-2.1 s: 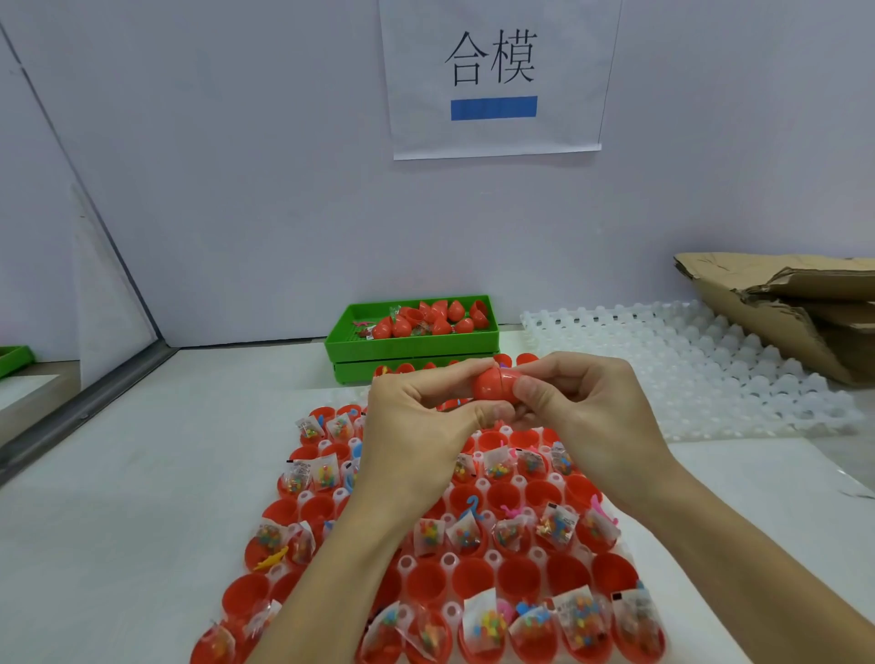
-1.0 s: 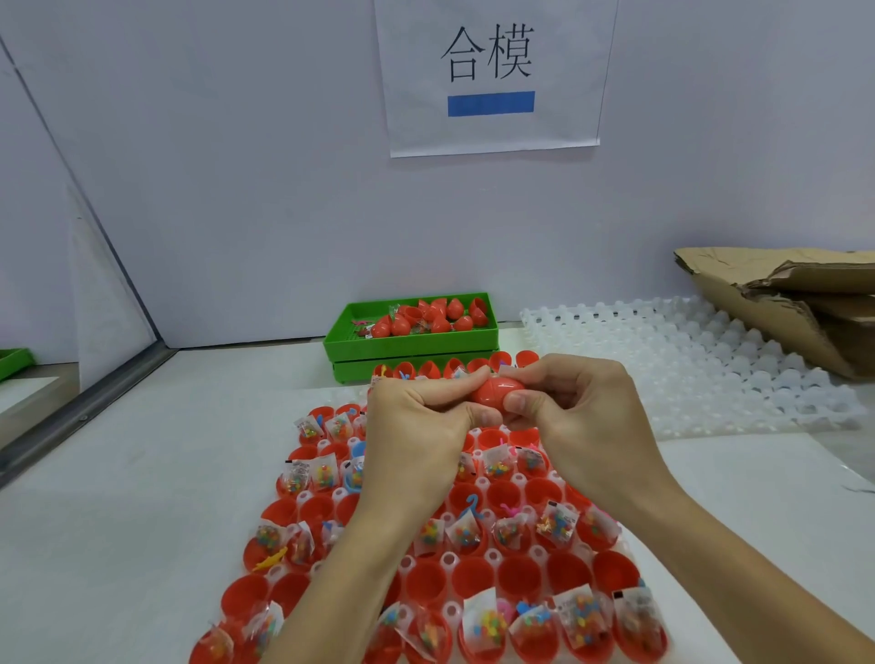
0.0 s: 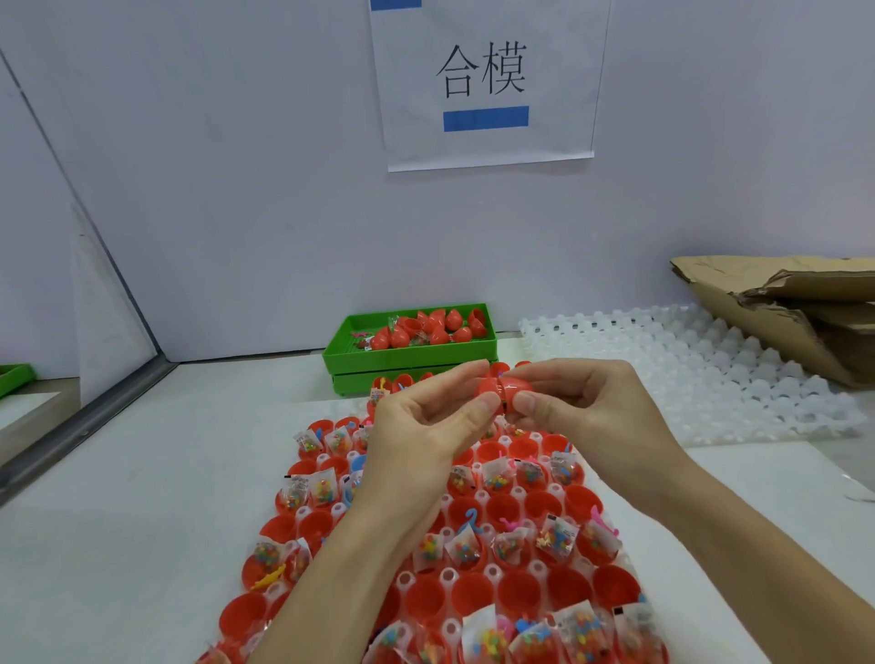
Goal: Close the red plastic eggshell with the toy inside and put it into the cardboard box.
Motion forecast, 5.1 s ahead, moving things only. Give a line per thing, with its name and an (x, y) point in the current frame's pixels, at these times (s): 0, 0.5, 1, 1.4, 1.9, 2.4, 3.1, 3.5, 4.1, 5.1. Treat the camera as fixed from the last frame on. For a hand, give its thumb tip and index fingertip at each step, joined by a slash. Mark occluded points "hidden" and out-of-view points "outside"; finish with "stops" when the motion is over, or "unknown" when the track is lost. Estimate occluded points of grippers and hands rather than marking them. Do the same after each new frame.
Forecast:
left hand: (498, 400)/(493, 363) (496, 402)/(494, 360) (498, 399)/(494, 357) (491, 407)/(498, 366) (489, 402)/(495, 364) (483, 417)/(495, 381) (532, 423)/(503, 349) (510, 404)/(525, 386) (473, 380)/(489, 365) (507, 410)/(502, 378)
right hand: (509, 398)/(503, 373) (504, 394)/(500, 367) (509, 403)/(502, 369) (503, 400)/(503, 372) (499, 403)/(499, 375) (505, 417)/(490, 391) (501, 386)/(485, 377) (494, 397)/(462, 395) (508, 392)/(473, 377) (514, 375)/(483, 392)

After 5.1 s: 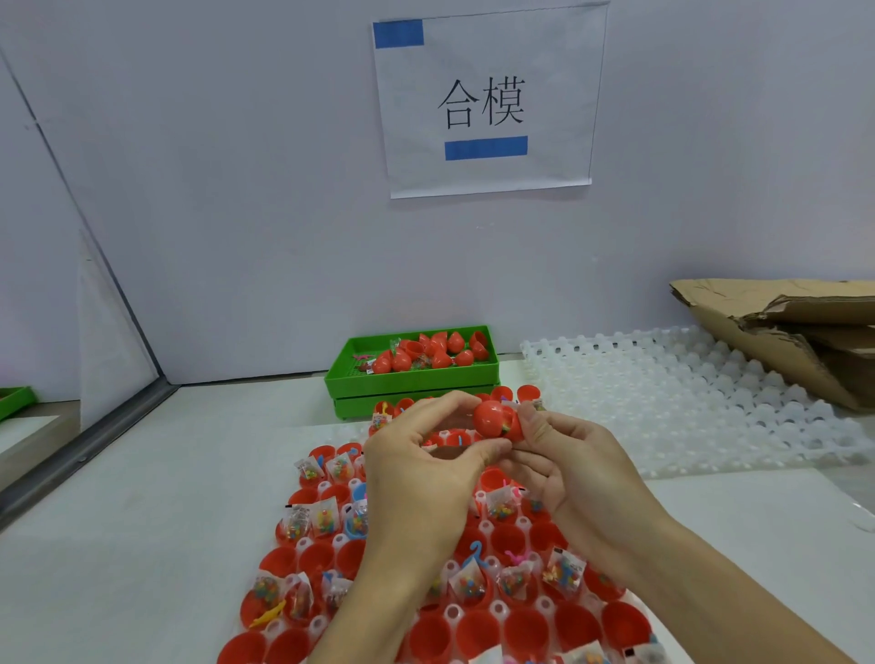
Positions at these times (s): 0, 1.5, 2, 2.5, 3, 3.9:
small clear toy packet: (506, 427) (488, 420) (490, 418) (490, 412) (490, 411) (488, 423)
left hand: (511, 440)/(505, 408) (505, 423)/(506, 403) (497, 428)/(496, 379) (491, 415)/(486, 378) (493, 414)/(486, 391) (491, 429)/(497, 400)
right hand: (517, 404)/(486, 421) (521, 414)/(505, 395) (519, 418)/(508, 397) (516, 423)/(508, 392) (509, 425)/(504, 397) (505, 421)/(498, 405)

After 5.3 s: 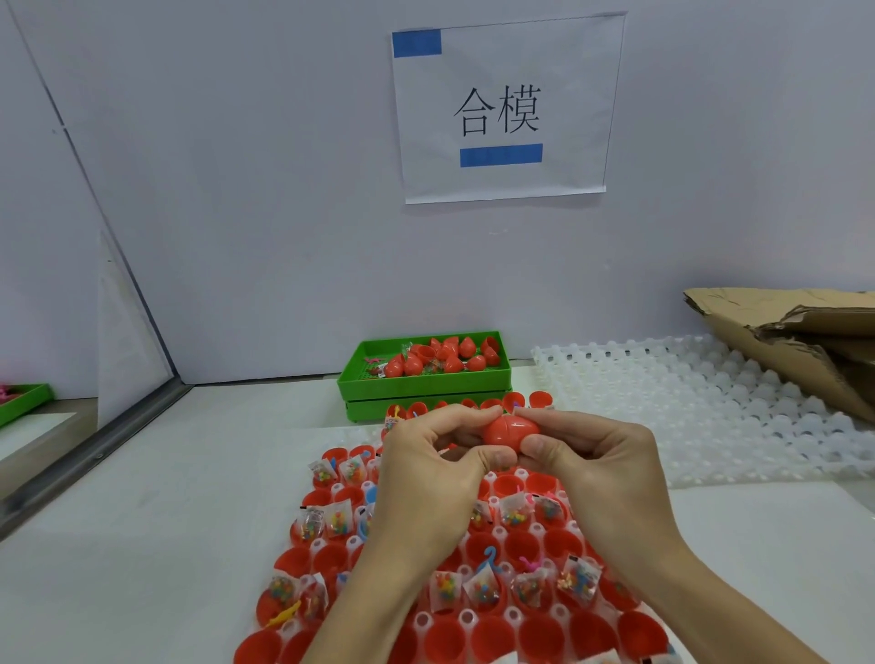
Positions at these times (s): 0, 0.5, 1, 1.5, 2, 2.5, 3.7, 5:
red plastic eggshell: (510, 434) (510, 440) (501, 434) (528, 435) (526, 438) (504, 421) (436, 334) (466, 350)
small clear toy packet: hidden hidden hidden hidden hidden hidden (437, 328) (369, 341)
left hand: (514, 449)/(513, 409) (512, 458)/(514, 421) (501, 446)/(515, 418) (503, 444)/(544, 405) (530, 461)/(541, 399) (523, 440)/(521, 407) (440, 335)/(426, 324) (364, 338)/(367, 328)
right hand: (517, 440)/(515, 409) (520, 447)/(512, 421) (525, 433)/(501, 398) (534, 418)/(490, 436) (525, 420)/(490, 421) (545, 397)/(500, 408) (445, 329)/(443, 326) (461, 340)/(456, 315)

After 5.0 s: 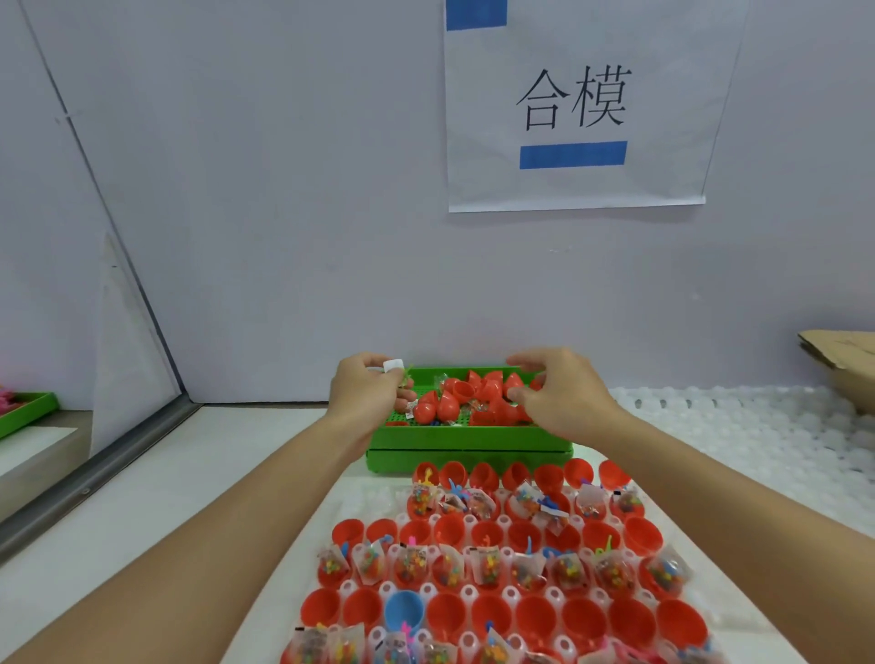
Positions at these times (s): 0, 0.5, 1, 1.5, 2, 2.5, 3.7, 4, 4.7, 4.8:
red plastic eggshell: (517, 397) (503, 414) stops
small clear toy packet: (398, 376) (407, 414) stops
red plastic eggshell with toy packet and yellow piece: (424, 491) (424, 491) (424, 491) (415, 490) (525, 516) (624, 576) (634, 636) (640, 636) (656, 624) (652, 615)
left hand: (391, 374)/(396, 362) (382, 367)/(393, 359) (397, 471)/(408, 445) (410, 491)/(398, 486) (485, 505)/(512, 517) (589, 556)/(596, 522) outside/(640, 597) outside/(645, 598) (647, 631)/(629, 584) (638, 621)/(620, 577)
right hand: (511, 384)/(505, 351) (623, 416)/(597, 392) (746, 527)/(716, 510) (741, 536)/(704, 515) (669, 562)/(648, 528) (618, 611)/(602, 550) (634, 595)/(630, 586) (636, 602)/(630, 588) (666, 575)/(650, 522) (675, 582)/(643, 521)

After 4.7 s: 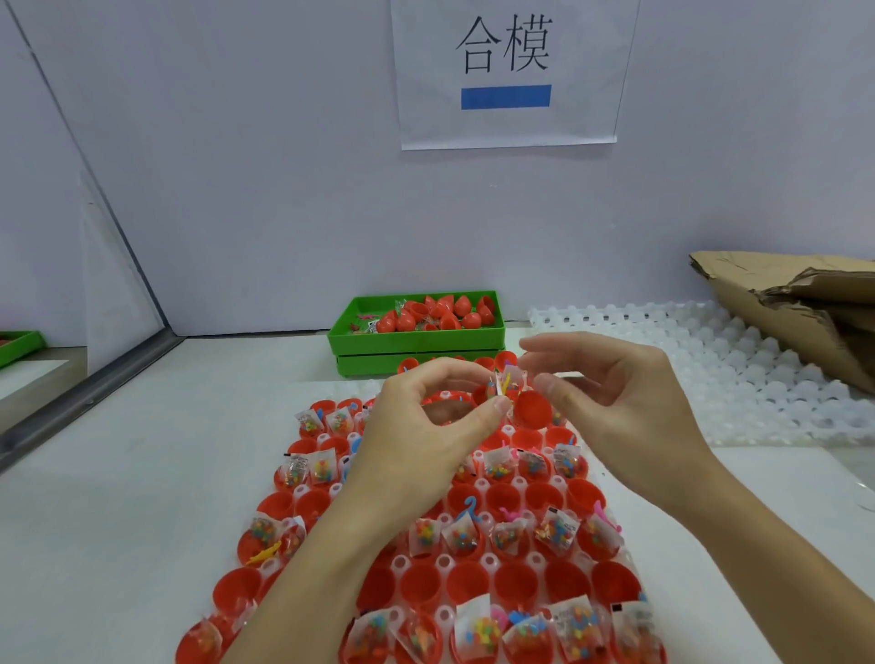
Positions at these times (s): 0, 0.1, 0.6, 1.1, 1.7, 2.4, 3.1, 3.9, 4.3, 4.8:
red plastic eggshell with toy packet and yellow piece: (515, 397) (514, 393) (511, 378) (514, 376) (513, 384) stops
left hand: (511, 402)/(503, 379) (506, 397)/(498, 377) (507, 397)/(496, 361) (504, 394)/(497, 367) (507, 399)/(514, 374) (516, 394)/(519, 378) (512, 404)/(517, 378) (504, 399)/(516, 383) (510, 394)/(516, 360) (502, 394)/(508, 365)
right hand: (531, 378)/(519, 343) (532, 377)/(519, 348) (547, 386)/(523, 374) (548, 379)/(527, 365) (534, 395)/(522, 370) (528, 405)/(514, 377) (532, 392)/(521, 369) stops

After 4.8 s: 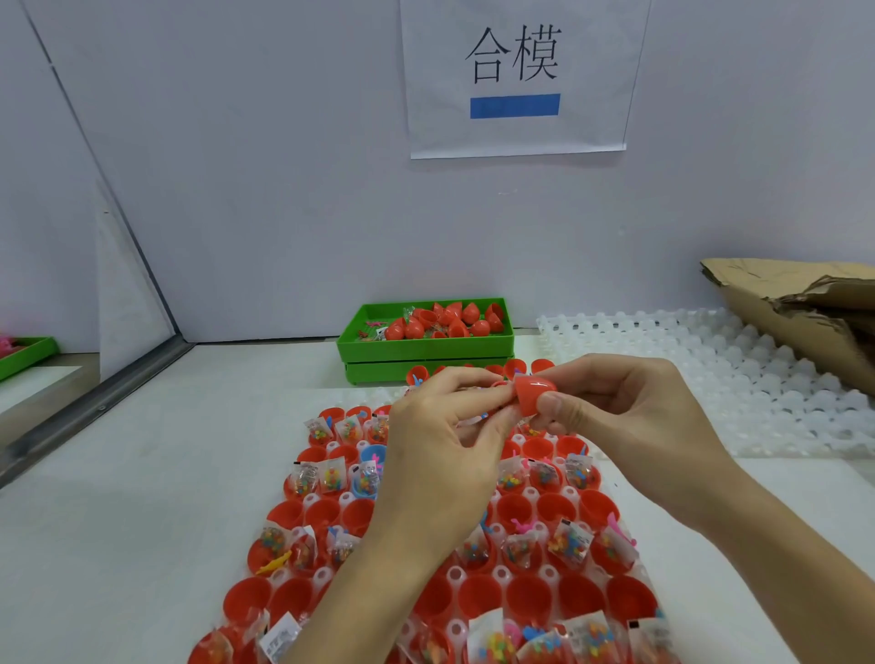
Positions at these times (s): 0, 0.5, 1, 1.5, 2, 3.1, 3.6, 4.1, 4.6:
red plastic eggshell with toy packet and yellow piece: (529, 397) (524, 394) (521, 396) (525, 401) (517, 416) (521, 408) (529, 409) (536, 399) (515, 392)
left hand: (514, 404)/(520, 374) (534, 418)/(519, 364) (535, 419)/(523, 367) (533, 425)/(528, 370) (482, 421)/(517, 382) (550, 433)/(539, 382) (569, 434)/(551, 377) (554, 417)/(545, 374) (549, 414)/(526, 366)
right hand: (541, 403)/(527, 382) (545, 400)/(527, 382) (539, 412)/(520, 374) (533, 406)/(524, 381) (520, 424)/(510, 400) (508, 406)/(486, 388) (515, 407)/(497, 385) (555, 361)/(488, 359) (547, 377)/(520, 369)

